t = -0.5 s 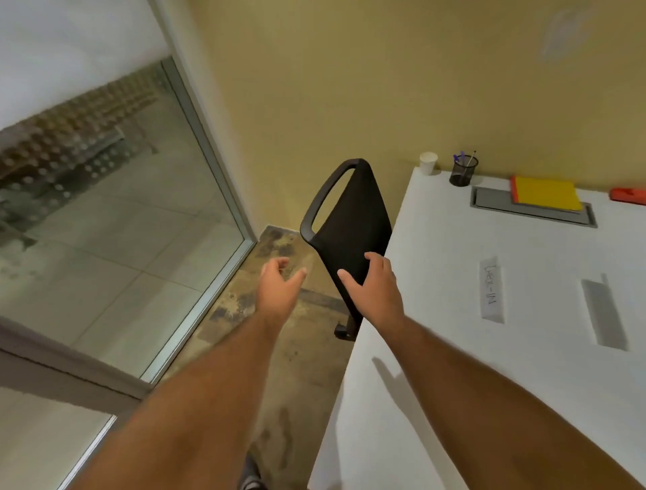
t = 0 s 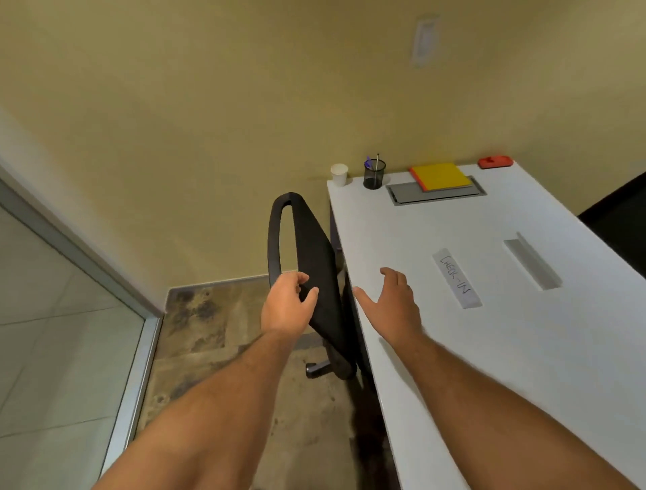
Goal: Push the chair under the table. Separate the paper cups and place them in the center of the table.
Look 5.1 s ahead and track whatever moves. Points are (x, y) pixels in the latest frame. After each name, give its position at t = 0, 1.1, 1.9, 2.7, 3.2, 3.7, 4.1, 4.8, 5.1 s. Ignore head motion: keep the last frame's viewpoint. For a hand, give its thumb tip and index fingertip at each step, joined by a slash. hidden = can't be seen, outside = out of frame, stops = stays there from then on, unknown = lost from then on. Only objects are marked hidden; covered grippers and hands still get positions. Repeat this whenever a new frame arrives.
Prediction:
white paper cup: (340, 173) (340, 173) (340, 173) (339, 170) (353, 177) (368, 197) (389, 233) (402, 254) (421, 251)
white paper cup: (340, 177) (340, 177) (340, 177) (339, 175) (354, 183) (369, 205) (387, 241) (395, 266) (382, 250)
left hand: (313, 285)/(305, 275) (296, 189)/(295, 181) (322, 177)/(329, 172) (324, 182)/(330, 178) (336, 186)/(346, 181) (344, 201)/(354, 200) (367, 225)/(379, 215) (378, 268)/(391, 249) (375, 254)/(377, 238)
right hand: (352, 286)/(380, 269) (320, 206)/(346, 200) (336, 179)/(358, 183) (333, 183)/(354, 186) (341, 189)/(363, 179) (357, 197)/(375, 184) (377, 237)/(385, 240) (408, 264)/(407, 264) (422, 255)/(418, 257)

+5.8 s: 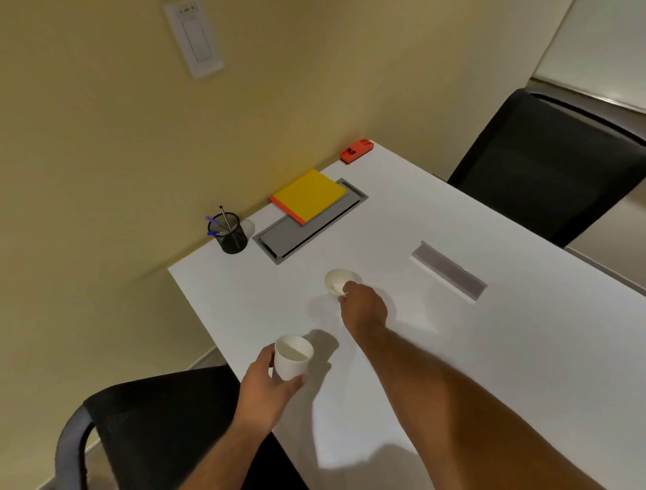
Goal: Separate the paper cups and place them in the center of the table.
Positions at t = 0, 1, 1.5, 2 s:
white paper cup: (339, 283) (341, 296) stops
white paper cup: (293, 358) (351, 340) (459, 328) (540, 307)
left hand: (305, 376)/(286, 343) (364, 364)/(348, 331) (416, 379)/(406, 343) (424, 349)/(430, 334)
right hand: (346, 294)/(348, 291) (379, 350)/(368, 337) (454, 348)/(459, 346) (536, 318)/(538, 320)

